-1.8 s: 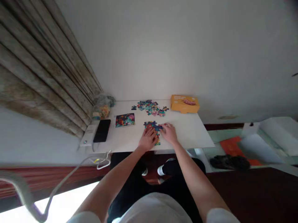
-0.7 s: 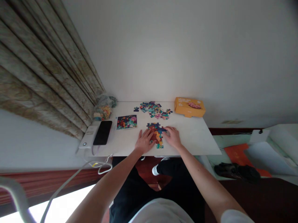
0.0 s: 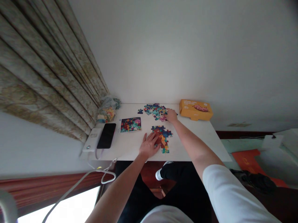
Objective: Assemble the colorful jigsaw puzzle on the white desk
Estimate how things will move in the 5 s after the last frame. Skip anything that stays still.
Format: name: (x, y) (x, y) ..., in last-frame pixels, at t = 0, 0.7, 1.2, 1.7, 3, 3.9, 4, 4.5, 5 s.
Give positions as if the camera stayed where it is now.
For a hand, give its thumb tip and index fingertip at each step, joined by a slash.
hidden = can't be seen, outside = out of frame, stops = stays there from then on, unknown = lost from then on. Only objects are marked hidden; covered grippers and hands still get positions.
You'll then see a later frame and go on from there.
teal and green puzzle piece: (167, 113) (174, 139) (168, 147) (163, 153) (158, 149) (159, 149) (159, 150) (165, 145) (172, 140)
left hand: (159, 144)/(160, 136) (156, 143)/(158, 137) (163, 152)/(163, 142) (163, 157)/(163, 149) (155, 152)/(157, 147) (154, 149)/(159, 143) (155, 148)/(159, 143) (157, 143)/(153, 137) (164, 148)/(166, 145)
right hand: (164, 114)/(165, 110) (175, 140)/(176, 137) (171, 146)/(173, 145) (165, 151)/(167, 152) unknown

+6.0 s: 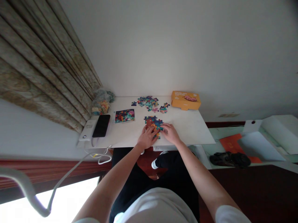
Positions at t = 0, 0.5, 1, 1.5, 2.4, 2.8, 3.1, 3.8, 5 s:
left hand: (157, 137)/(159, 130) (157, 136)/(159, 130) (157, 136)/(159, 130) (158, 137)/(160, 130) (160, 135)/(161, 128) (163, 135)/(164, 128) (160, 135)/(160, 128) (145, 134)/(147, 128) (145, 132)/(146, 127)
right hand: (161, 130)/(159, 127) (162, 131)/(159, 128) (161, 131)/(158, 127) (161, 132)/(158, 128) (167, 128)/(163, 124) (166, 128)/(163, 125) (167, 128)/(163, 125) (159, 119)/(157, 118) (168, 122)/(168, 120)

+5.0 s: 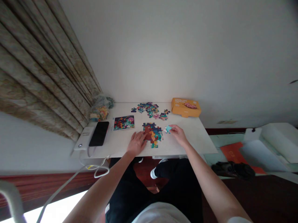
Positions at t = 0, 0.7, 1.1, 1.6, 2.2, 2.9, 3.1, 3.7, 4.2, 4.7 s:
pale turquoise puzzle piece: (168, 129) (165, 135) stops
bright teal puzzle piece: hidden hidden hidden hidden (143, 109) (159, 131) (166, 137) (173, 135) (174, 134) (167, 141)
left hand: (145, 140)/(147, 135) (161, 146)/(162, 138) (161, 146)/(163, 138) (153, 118)/(151, 114) (150, 114)/(146, 107) (158, 135)/(157, 124) (163, 142)/(165, 131) (159, 144)/(160, 137) stops
right hand: (169, 130)/(169, 127) (167, 137)/(165, 135) (168, 137)/(165, 135) (169, 134)/(168, 133) (168, 134)/(168, 133) (171, 134)/(170, 132) (171, 136)/(170, 132) (176, 135)/(176, 134) (174, 137)/(175, 130) (167, 141)/(169, 139)

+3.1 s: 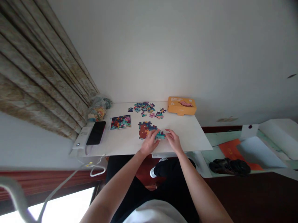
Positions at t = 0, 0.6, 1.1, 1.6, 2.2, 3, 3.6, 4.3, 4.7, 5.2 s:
bright teal puzzle piece: (161, 135) (168, 133) (169, 132) (162, 139) (161, 139) (165, 141) (165, 141) (164, 140) (163, 138) (164, 129)
left hand: (158, 139)/(159, 129) (154, 142)/(155, 135) stops
right hand: (165, 133)/(164, 130) (170, 133)/(171, 131) (169, 134)/(170, 128) (162, 139)/(164, 137) (162, 139)/(163, 137) (166, 143)/(165, 136) (165, 145)/(166, 141) (165, 144)/(165, 140) (163, 143)/(163, 138) (164, 131)/(166, 129)

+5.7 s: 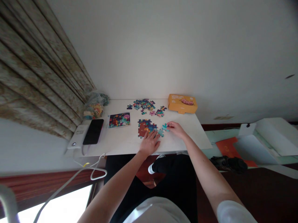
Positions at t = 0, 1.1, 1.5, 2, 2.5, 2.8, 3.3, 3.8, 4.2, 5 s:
bright teal puzzle piece: (165, 127) (160, 126) (167, 126) (167, 121) stops
teal, purple and white puzzle piece: hidden hidden hidden hidden (143, 111) (143, 112) (152, 124) (159, 134) (160, 140) (168, 137)
left hand: (159, 141)/(160, 135) (159, 141)/(161, 136) (159, 141)/(161, 136) (153, 126)/(154, 123) (143, 115)/(143, 111) (143, 116)/(142, 111) (151, 125)/(146, 124) (157, 136)/(153, 136) (157, 138)/(155, 137) (149, 138)/(152, 134)
right hand: (165, 128)/(166, 125) (160, 126)/(160, 124) (168, 124)/(168, 124) (169, 122)/(168, 121) (169, 120)/(169, 121) (169, 120)/(169, 121) (171, 120)/(171, 121) (160, 140)/(160, 132) (162, 142)/(163, 135) (170, 137)/(170, 136)

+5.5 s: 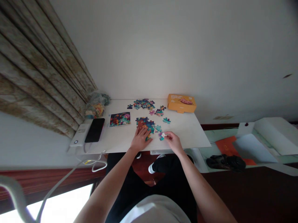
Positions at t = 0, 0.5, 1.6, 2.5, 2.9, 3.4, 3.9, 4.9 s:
left hand: (151, 139)/(152, 131) (156, 140)/(158, 133) (154, 138)/(157, 132) (156, 138)/(158, 132) (156, 138)/(158, 132) (156, 139)/(158, 133) (155, 139)/(158, 133) (137, 108)/(136, 106)
right hand: (164, 135)/(164, 134) (160, 141)/(157, 135) (160, 139)/(158, 134) (162, 138)/(158, 136) (161, 138)/(157, 136) (159, 140)/(157, 137) (160, 139)/(157, 136) (164, 131)/(165, 129)

